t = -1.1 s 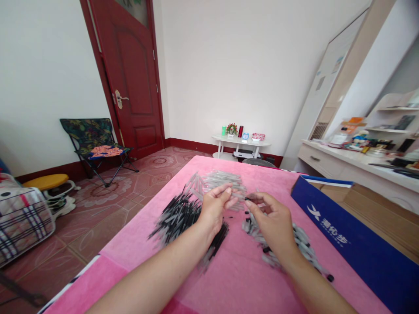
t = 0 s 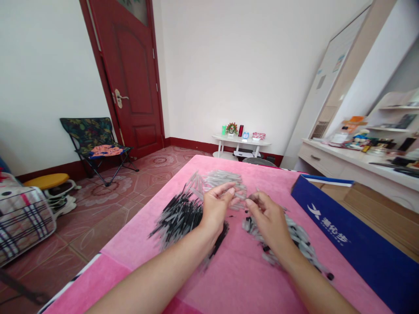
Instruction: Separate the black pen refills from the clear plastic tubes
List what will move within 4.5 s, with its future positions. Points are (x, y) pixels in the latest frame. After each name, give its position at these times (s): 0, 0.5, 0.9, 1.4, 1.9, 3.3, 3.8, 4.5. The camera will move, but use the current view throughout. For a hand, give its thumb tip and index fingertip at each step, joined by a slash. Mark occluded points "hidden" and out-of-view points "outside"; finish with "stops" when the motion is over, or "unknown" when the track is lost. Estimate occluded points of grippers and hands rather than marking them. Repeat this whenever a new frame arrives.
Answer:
clear plastic pen tube: (234, 192) (236, 193) (235, 194) (235, 194) (232, 194) (240, 195) (247, 199) (249, 203)
left hand: (236, 189)/(236, 183) (236, 189)/(236, 183) (237, 189)/(236, 183) (236, 190)/(236, 183) (235, 189)/(235, 182) (239, 201)/(243, 194) (242, 205)/(247, 198) (244, 208)/(250, 204)
right hand: (250, 200)/(249, 207) (248, 201)/(248, 208) (248, 201)/(248, 210) (247, 201)/(248, 212) (248, 201)/(247, 215) (258, 201)/(257, 195) (266, 194)/(265, 197) (260, 197)/(259, 201)

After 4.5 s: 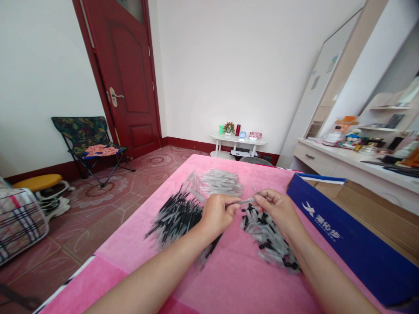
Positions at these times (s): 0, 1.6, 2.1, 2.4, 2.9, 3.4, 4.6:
clear plastic pen tube: hidden hidden hidden (223, 193) (199, 169) (202, 177) (216, 185)
black pen refill: hidden hidden hidden hidden (208, 251) (213, 248) (244, 181)
left hand: (240, 207)/(246, 202) (216, 202)/(219, 202) (203, 201)/(208, 201) (215, 200)/(213, 202) (209, 171)/(210, 176) (208, 174)/(211, 176) (214, 181)/(215, 182)

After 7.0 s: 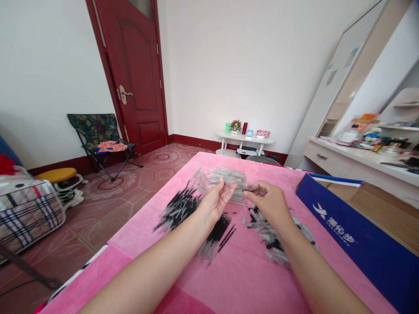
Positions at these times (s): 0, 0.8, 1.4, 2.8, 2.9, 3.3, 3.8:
clear plastic pen tube: (228, 186) (234, 186) (238, 186) (237, 186) (237, 186) (224, 182) (226, 183)
left hand: (222, 179)/(224, 182) (230, 181)/(231, 186) (235, 182)/(231, 185) (235, 182)/(233, 186) (235, 183)/(233, 186) (225, 177)/(223, 182) (225, 177)/(223, 182)
right hand: (246, 193)/(248, 193) (247, 189)/(246, 185) (251, 185)/(248, 195) (248, 186)/(248, 198) (246, 188)/(248, 199) (242, 210)/(240, 213) (248, 207)/(243, 205)

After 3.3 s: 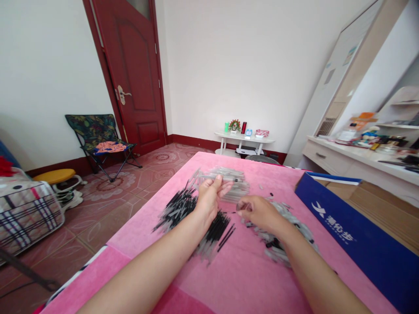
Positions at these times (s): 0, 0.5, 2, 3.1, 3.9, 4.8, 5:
clear plastic pen tube: (223, 181) (224, 183) (249, 188) (279, 177) hidden hidden hidden
left hand: (224, 176)/(222, 181) (224, 176)/(222, 182) (242, 196)/(248, 201) (247, 193)/(250, 206) (242, 188)/(247, 196) (226, 178)/(231, 177) (227, 179)/(232, 178)
right hand: (241, 209)/(239, 212) (247, 206)/(242, 204) (258, 180)/(262, 179) (287, 170)/(285, 170) unknown

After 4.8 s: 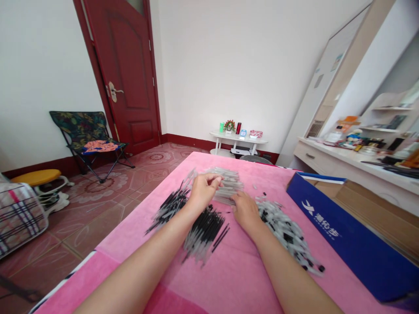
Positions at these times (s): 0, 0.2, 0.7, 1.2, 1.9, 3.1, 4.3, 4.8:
clear plastic pen tube: hidden hidden (225, 192) (212, 180) (214, 179) (215, 179) (218, 182) (223, 183)
black pen refill: (221, 239) (221, 239) (221, 239) (217, 242) (251, 176) hidden hidden hidden
small black pen end cap: hidden hidden hidden hidden hidden hidden (242, 203) (247, 182)
left hand: (221, 179)/(225, 178) (222, 180)/(226, 179) (226, 185)/(227, 191) (216, 172)/(218, 178) (211, 176)/(211, 177) (212, 178)/(212, 176) (216, 179)/(216, 179) (220, 181)/(219, 182)
right hand: (235, 205)/(232, 202) (236, 206)/(233, 204) (230, 197)/(230, 198) (225, 242)/(216, 243) (253, 177)/(253, 172) (249, 202)/(247, 202) (244, 207)/(243, 206) (250, 184)/(246, 180)

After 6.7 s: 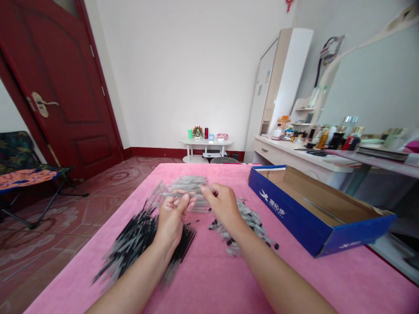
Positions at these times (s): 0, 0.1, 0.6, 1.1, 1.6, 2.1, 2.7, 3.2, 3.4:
right hand: (205, 188)/(209, 201) (205, 187)/(206, 201) (204, 192)/(204, 188) (203, 193)/(203, 189) (203, 194)/(203, 190) (202, 194)/(203, 190) (202, 194)/(203, 190) (204, 188)/(204, 202) (201, 192)/(203, 197)

